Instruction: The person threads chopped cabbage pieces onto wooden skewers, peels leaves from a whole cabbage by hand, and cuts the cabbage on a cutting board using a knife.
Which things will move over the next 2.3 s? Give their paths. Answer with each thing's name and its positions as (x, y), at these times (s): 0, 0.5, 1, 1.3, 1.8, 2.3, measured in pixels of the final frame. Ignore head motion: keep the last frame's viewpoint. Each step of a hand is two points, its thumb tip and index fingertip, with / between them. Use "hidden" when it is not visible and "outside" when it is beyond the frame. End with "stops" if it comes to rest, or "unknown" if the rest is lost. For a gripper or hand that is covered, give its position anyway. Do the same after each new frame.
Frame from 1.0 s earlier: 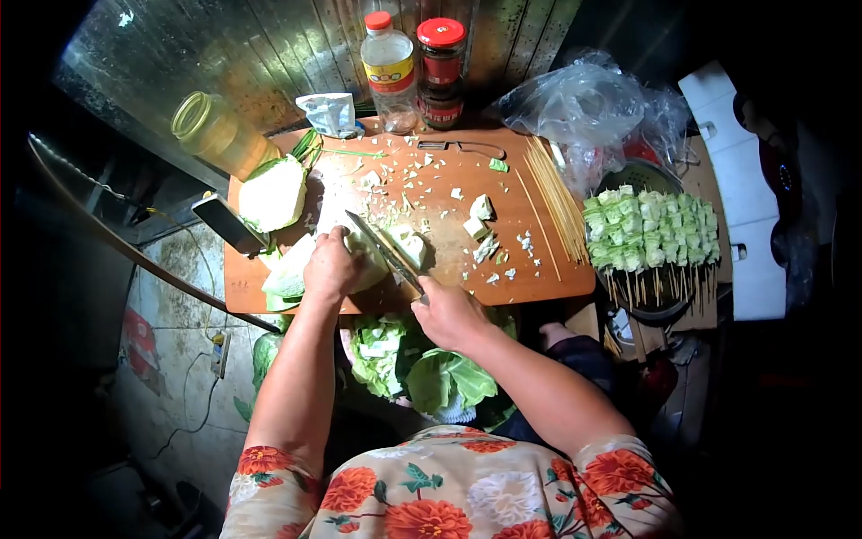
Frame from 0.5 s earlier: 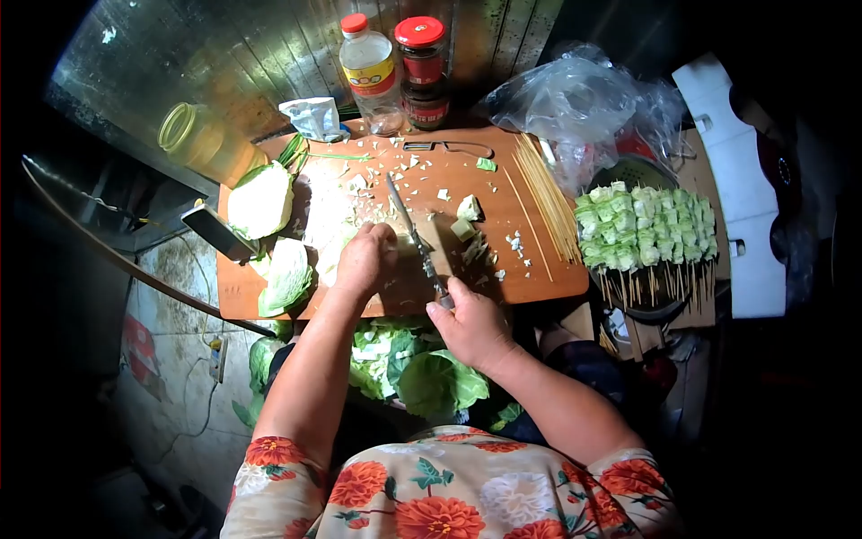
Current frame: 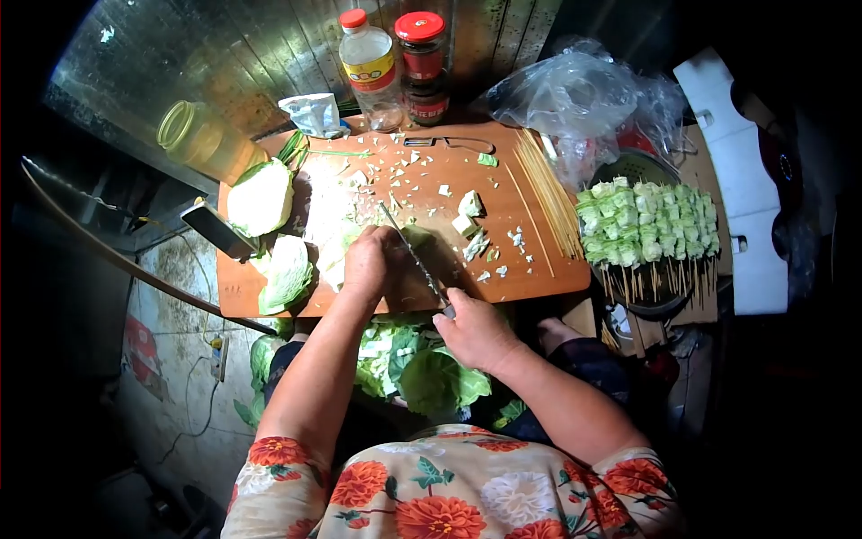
kitchen cleaver: (415, 256) (406, 247) (433, 225) (416, 231) (368, 274) (366, 280)
large cabbage wedge: (335, 253) (335, 253) (335, 253) (351, 263) (360, 258) (361, 257)
small cabbage chunk: (409, 240) (408, 236) (415, 219) stops
left hand: (399, 252)/(396, 240) (393, 253)/(390, 234) (410, 237)/(406, 211) (341, 242)/(339, 217) (348, 260)/(334, 251) (350, 257)/(338, 254)
right hand: (438, 315)/(451, 305) (429, 302)/(440, 288) (443, 283)/(458, 277) (435, 298)/(449, 289) (407, 341)/(416, 311) (407, 343)/(414, 314)

